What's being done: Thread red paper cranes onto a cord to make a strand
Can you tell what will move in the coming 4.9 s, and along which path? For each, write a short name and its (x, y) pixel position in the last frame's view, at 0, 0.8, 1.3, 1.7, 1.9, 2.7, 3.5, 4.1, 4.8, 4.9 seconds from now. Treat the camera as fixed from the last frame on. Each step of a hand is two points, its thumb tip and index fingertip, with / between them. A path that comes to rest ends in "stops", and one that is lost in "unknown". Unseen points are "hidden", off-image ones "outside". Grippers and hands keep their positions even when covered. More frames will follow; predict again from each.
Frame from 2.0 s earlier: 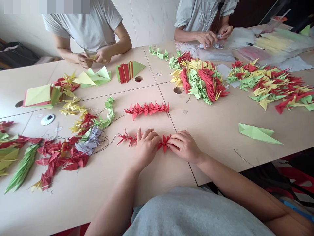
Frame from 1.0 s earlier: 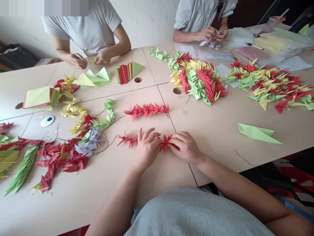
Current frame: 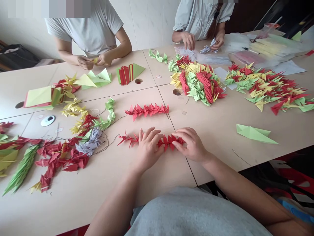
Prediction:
red paper crane strand on cord: (161, 142) (169, 141) (172, 141) (171, 141) (170, 141) (170, 139) (169, 139) (169, 140) (158, 140) (156, 141)
left hand: (162, 144)/(164, 139) (176, 145)/(176, 139) (174, 141)/(177, 142) (175, 141)/(177, 143) (174, 140)/(176, 142) (174, 139)/(175, 142) (174, 139)/(176, 141) (173, 140)/(177, 143) (144, 134)/(145, 128) (139, 135)/(142, 130)
right hand: (174, 141)/(172, 135) (185, 141)/(183, 140) (185, 140)/(184, 142) (182, 141)/(181, 142) (180, 140)/(179, 142) (181, 140)/(179, 142) (180, 140)/(178, 142) (180, 141)/(177, 142) (182, 140)/(179, 138) (183, 138)/(181, 137)

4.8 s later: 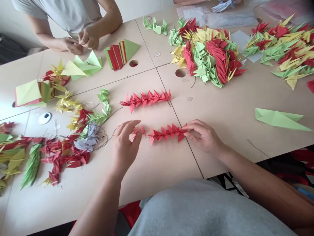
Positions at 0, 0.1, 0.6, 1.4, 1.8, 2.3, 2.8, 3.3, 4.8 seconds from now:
red paper crane strand on cord: (158, 134) (156, 135) (153, 135) (154, 135) (157, 133) (161, 132) (164, 132) stops
left hand: (141, 130)/(142, 122) (135, 131)/(139, 124) (143, 138)/(151, 131) (149, 139)/(149, 132) (149, 136)/(150, 130) (182, 141)/(178, 127) (177, 133)/(177, 128) (175, 133)/(176, 135) (174, 134)/(176, 135)
right hand: (185, 133)/(182, 131) (187, 131)/(184, 129) (185, 129)/(184, 127) (186, 136)/(183, 129) (187, 131)/(185, 133) (183, 131)/(180, 129) (182, 131)/(180, 129) (179, 130)/(178, 132) (177, 129)/(179, 132)

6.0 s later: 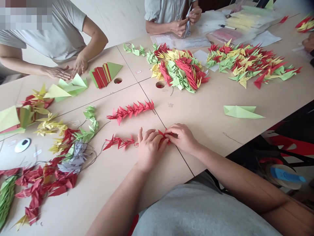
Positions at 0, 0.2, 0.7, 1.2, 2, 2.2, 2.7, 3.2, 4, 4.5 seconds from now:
red paper crane strand on cord: (153, 138) (153, 138) (154, 137) (154, 138) (153, 138) (153, 138) (153, 138) (153, 139) (152, 138) (145, 142)
left hand: (166, 139)/(165, 139) (165, 137)/(164, 140) (163, 137)/(164, 140) (163, 136)/(163, 139) (162, 137)/(164, 136) (162, 137)/(164, 136) (163, 137)/(165, 137) (164, 138)/(165, 137) (164, 139)/(166, 133) (126, 139)/(129, 131)

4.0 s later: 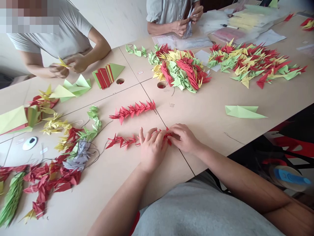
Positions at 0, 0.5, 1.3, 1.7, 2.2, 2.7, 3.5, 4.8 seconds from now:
red paper crane strand on cord: (153, 138) (146, 141) (140, 144) (142, 144) stops
left hand: (165, 139)/(167, 132) (128, 138)/(131, 130) (137, 148)/(139, 144) (138, 145)/(141, 144) (141, 145)/(145, 143) (139, 145)/(143, 144) stops
right hand: (169, 136)/(166, 135) (167, 137)/(167, 135) (148, 141)/(146, 143) (149, 143)/(148, 145) (148, 144)/(149, 147) (150, 142)/(151, 146) stops

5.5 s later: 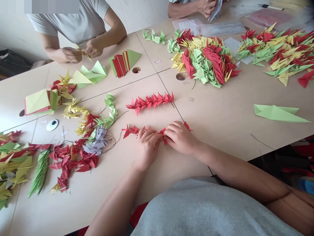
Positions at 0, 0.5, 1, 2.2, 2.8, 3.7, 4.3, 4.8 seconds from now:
red paper crane strand on cord: (160, 134) (163, 135) (163, 135) (164, 136) (167, 138) (167, 134) (159, 134) (160, 135)
left hand: (160, 136)/(164, 137) (161, 134)/(163, 135) (161, 136)/(162, 132) (160, 138)/(161, 133) (166, 143)/(167, 133) (160, 140)/(156, 126) (149, 140)/(150, 133) (146, 135)/(148, 132)
right hand: (166, 135)/(166, 139) (174, 134)/(171, 133) (190, 139)/(187, 126) (186, 138)/(184, 128) (190, 137)/(186, 131) (192, 134)/(187, 129) (161, 135)/(161, 134) (163, 134)/(163, 135)

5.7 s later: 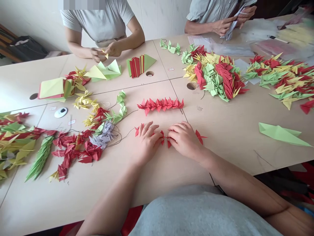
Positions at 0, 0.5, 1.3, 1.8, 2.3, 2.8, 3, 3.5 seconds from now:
left hand: (161, 137)/(162, 138) (162, 136)/(165, 138) (161, 136)/(163, 139) (162, 136)/(165, 139) (164, 136)/(167, 138) stops
right hand: (170, 136)/(169, 139) (170, 136)/(169, 139) (170, 136)/(169, 139) (170, 137)/(168, 140) (172, 136)/(169, 139) (173, 136)/(171, 140) (173, 136)/(171, 140) (175, 136)/(176, 139)

